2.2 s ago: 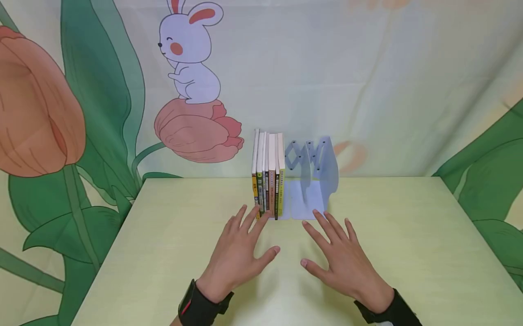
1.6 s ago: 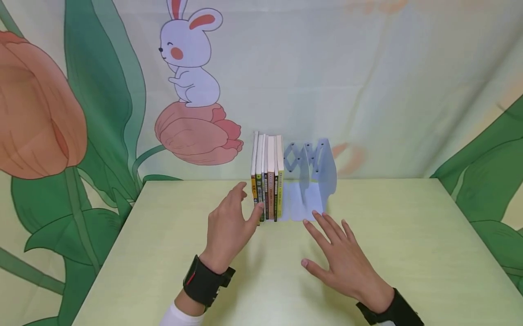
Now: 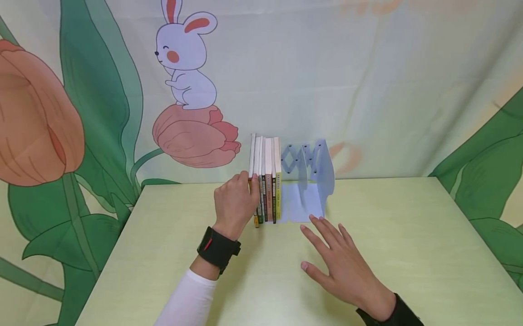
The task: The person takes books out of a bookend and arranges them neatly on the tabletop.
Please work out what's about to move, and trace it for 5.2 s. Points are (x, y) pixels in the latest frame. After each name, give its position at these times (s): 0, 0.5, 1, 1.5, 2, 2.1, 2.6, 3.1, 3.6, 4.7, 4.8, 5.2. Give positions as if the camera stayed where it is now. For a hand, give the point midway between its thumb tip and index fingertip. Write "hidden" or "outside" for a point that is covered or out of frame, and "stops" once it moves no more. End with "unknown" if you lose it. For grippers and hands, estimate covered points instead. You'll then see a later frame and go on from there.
blue geography book with Big Ben cover: (252, 178) (252, 178) (252, 177) (252, 175) (252, 176) (252, 177) (251, 178) (250, 177) (247, 177) (242, 180) (241, 181) (267, 187)
left hand: (247, 179) (246, 180) (247, 178) (246, 177) (249, 183) (249, 183) (248, 182) (245, 179) (241, 179) (230, 192) (230, 191) (238, 184)

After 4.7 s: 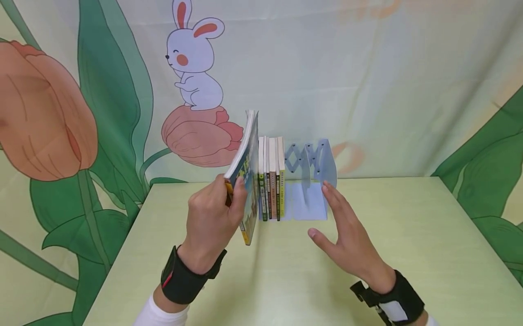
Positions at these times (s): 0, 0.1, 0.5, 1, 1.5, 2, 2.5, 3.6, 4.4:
blue geography book with Big Ben cover: (247, 176) (246, 176) (271, 182) (292, 199) (301, 216) (299, 222) (299, 224) (302, 230) (298, 246)
left hand: (236, 187) (236, 187) (244, 179) (258, 187) (262, 194) (259, 190) (258, 185) (264, 204) (262, 219)
right hand: (305, 205) (306, 204) (313, 199) (321, 191) (319, 194) (313, 200) (315, 204) (315, 209) (311, 222)

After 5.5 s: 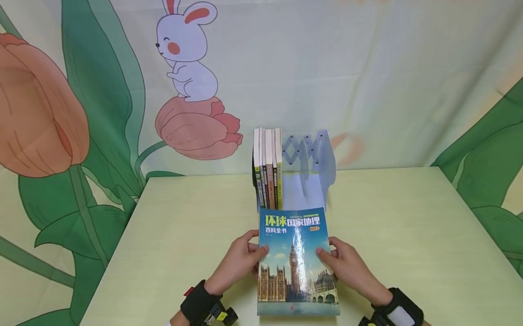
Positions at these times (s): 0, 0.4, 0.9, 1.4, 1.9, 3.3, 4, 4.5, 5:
blue geography book with Big Ben cover: (296, 259) (295, 266) (296, 267) stops
left hand: (261, 231) (261, 237) (261, 238) (261, 240) (255, 234) (246, 170) (251, 168) stops
right hand: (304, 238) (304, 244) (304, 245) (306, 244) (312, 240) (306, 218) (301, 217) stops

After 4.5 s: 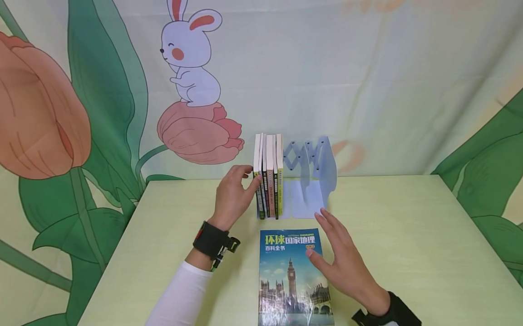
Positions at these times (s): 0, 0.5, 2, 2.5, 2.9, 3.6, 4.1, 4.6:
left hand: (252, 172) (251, 172) (253, 168) (252, 165) (250, 164) (246, 164) (241, 162) (236, 164)

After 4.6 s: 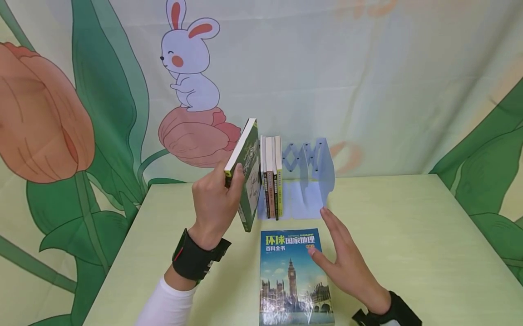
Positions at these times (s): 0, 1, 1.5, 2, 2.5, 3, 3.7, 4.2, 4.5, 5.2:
green Diary of a Wimpy Kid book: (246, 174) (251, 191) (268, 210) (281, 230) (287, 240) (293, 245) (299, 241) (297, 242) (294, 247) (294, 262)
left hand: (235, 165) (230, 175) (238, 180) (249, 189) (255, 193) (259, 194) (264, 203) (261, 208) (259, 211) (262, 226)
right hand: (304, 222) (306, 221) (307, 219) (307, 218) (304, 223) (308, 224) (313, 224) (308, 227) (304, 228) (302, 241)

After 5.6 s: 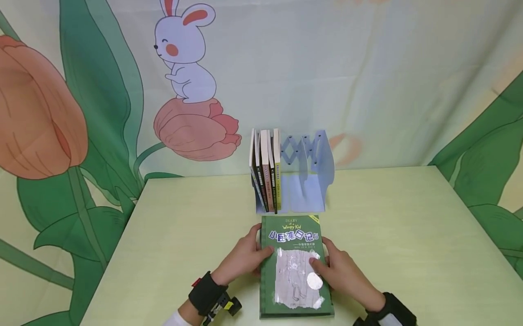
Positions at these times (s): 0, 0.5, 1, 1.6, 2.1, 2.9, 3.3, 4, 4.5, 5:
left hand: (262, 227) (262, 232) (260, 230) (254, 221) (246, 199) (248, 167) (248, 165) (249, 161) (246, 160) (240, 161)
right hand: (301, 238) (303, 241) (302, 241) (303, 234) (300, 225) (296, 228) (295, 228) (297, 227) stops

